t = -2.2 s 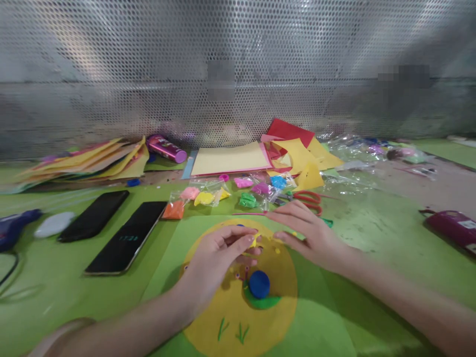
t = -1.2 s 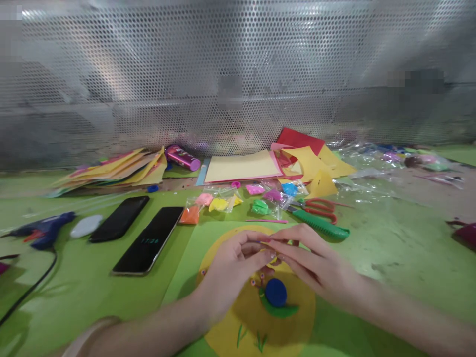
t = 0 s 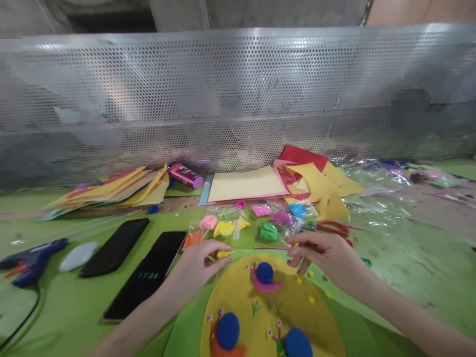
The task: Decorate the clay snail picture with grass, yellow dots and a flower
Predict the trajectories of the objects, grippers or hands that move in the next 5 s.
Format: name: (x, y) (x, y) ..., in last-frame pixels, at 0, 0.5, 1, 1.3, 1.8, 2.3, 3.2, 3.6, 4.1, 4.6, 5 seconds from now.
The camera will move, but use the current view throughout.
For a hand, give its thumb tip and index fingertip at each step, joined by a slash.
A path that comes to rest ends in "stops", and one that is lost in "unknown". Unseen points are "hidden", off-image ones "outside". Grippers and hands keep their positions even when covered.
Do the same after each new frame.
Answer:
yellow clay lump: (222, 254) (223, 255) (224, 257) (230, 259) (229, 259) (225, 258) (208, 249) (212, 254) (214, 254) (216, 254) (264, 312)
small yellow clay piece: (296, 244) hidden hidden hidden (292, 252) (293, 251) (294, 251) (295, 254) (293, 253) hidden hidden
left hand: (231, 256)/(233, 253) (227, 257)/(234, 257) (227, 257)/(234, 257) (227, 260)/(236, 260) (228, 260)/(236, 260) (228, 259)/(234, 256) (218, 244)/(225, 233) (221, 250)/(231, 234) (222, 252)/(232, 246) (224, 252)/(232, 233) (256, 305)/(253, 250)
right hand: (294, 247)/(285, 246) (299, 243)/(292, 253) (295, 251)/(298, 254) (297, 241)/(290, 251) (292, 252)/(293, 261) (291, 254)/(294, 259) (294, 251)/(286, 254) (293, 256)/(292, 259) (295, 251)/(287, 256) (290, 252)/(290, 258) (271, 313)/(257, 306)

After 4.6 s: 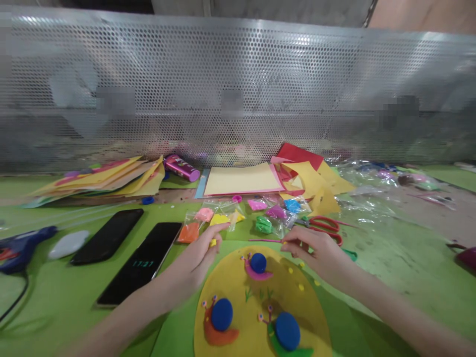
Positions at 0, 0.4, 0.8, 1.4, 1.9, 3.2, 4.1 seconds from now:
yellow clay lump: (213, 243) (258, 294) hidden hidden hidden (217, 248) (217, 250)
small yellow clay piece: hidden hidden hidden hidden (285, 259) (280, 261) (266, 296)
left hand: (220, 242)/(229, 224) (250, 289)/(248, 241) (255, 283)/(252, 237) (244, 260)/(245, 234) (214, 243)/(222, 240) (223, 249)/(218, 251) (272, 303)/(272, 305)
right hand: (284, 243)/(284, 249) (265, 295)/(251, 290) (266, 287)/(253, 293) (280, 263)/(273, 266) (275, 260)/(278, 265) (274, 262)/(273, 264) (267, 298)/(254, 289)

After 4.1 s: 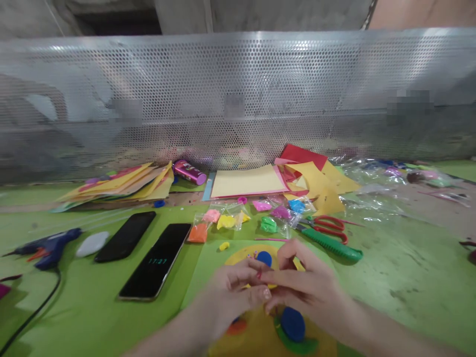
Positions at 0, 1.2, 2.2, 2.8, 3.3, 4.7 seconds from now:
left hand: (275, 292)/(275, 295) (269, 285)/(268, 290) (265, 286)/(262, 284) (264, 284)/(265, 283) (266, 289)/(265, 287) (263, 286)/(267, 287)
right hand: (270, 288)/(258, 281) (271, 284)/(264, 283) (272, 291)/(262, 295) (272, 287)/(265, 287) (272, 288)/(267, 295) (275, 284)/(269, 293)

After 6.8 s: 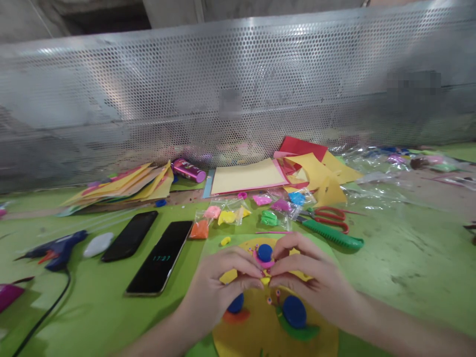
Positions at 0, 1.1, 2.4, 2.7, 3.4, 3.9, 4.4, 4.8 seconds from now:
small yellow clay piece: (266, 281) (266, 280) (270, 298) (269, 300) (264, 290) (263, 288) (264, 291) (264, 287)
left hand: (265, 281)/(266, 279) (263, 279)/(266, 276) (270, 301)/(268, 295) (269, 312)/(268, 296) (267, 303)/(261, 283) (265, 292)/(258, 280) stops
right hand: (275, 273)/(270, 280) (273, 285)/(262, 278) (273, 297)/(269, 298) (275, 302)/(262, 304) (271, 293)/(263, 284) (271, 291)/(258, 282) (271, 290)/(260, 288) (271, 286)/(257, 279)

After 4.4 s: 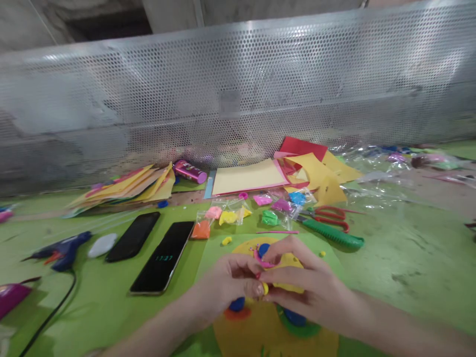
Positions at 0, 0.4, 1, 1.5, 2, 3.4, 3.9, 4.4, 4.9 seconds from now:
left hand: (266, 292)/(261, 279) (265, 289)/(260, 277) (265, 287)/(262, 277) (267, 285)/(262, 276) (269, 280)/(264, 275) (267, 279)/(263, 278) (269, 279)/(264, 277) (268, 276)/(263, 279) (258, 275)/(264, 280)
right hand: (271, 287)/(261, 285) (271, 283)/(258, 276) (271, 283)/(257, 278) (274, 281)/(259, 276) (271, 280)/(259, 272) (271, 279)/(261, 279) (274, 278)/(261, 276) (272, 277)/(260, 276) (275, 280)/(265, 276)

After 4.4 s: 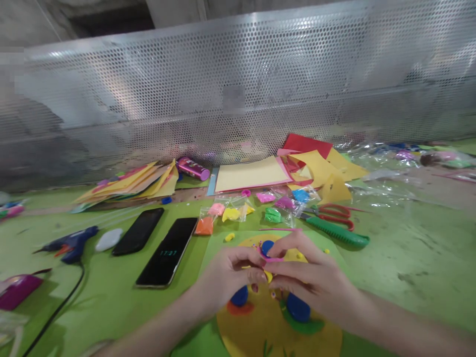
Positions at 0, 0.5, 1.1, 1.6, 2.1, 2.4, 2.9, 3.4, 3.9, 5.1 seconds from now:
small yellow clay piece: (269, 277) (272, 277) (267, 282) (272, 305) (288, 345) (285, 341) (280, 317) (266, 271) (271, 271) (260, 287)
left hand: (272, 273)/(267, 275) (262, 272)/(268, 276) (246, 268)/(251, 257) (247, 274)/(256, 249) (241, 261)/(260, 249) (241, 258)/(259, 248) (255, 262)/(262, 254) (270, 275)/(274, 274) (265, 271)/(273, 269) (257, 288)/(259, 289)
right hand: (277, 274)/(264, 272) (280, 277)/(269, 273) (274, 277)/(264, 276) (269, 283)/(259, 285) (302, 316)/(290, 319) (292, 334)/(282, 333) (287, 312)/(281, 314) (278, 265)/(268, 266) (280, 266)/(270, 271) (266, 283)/(258, 285)

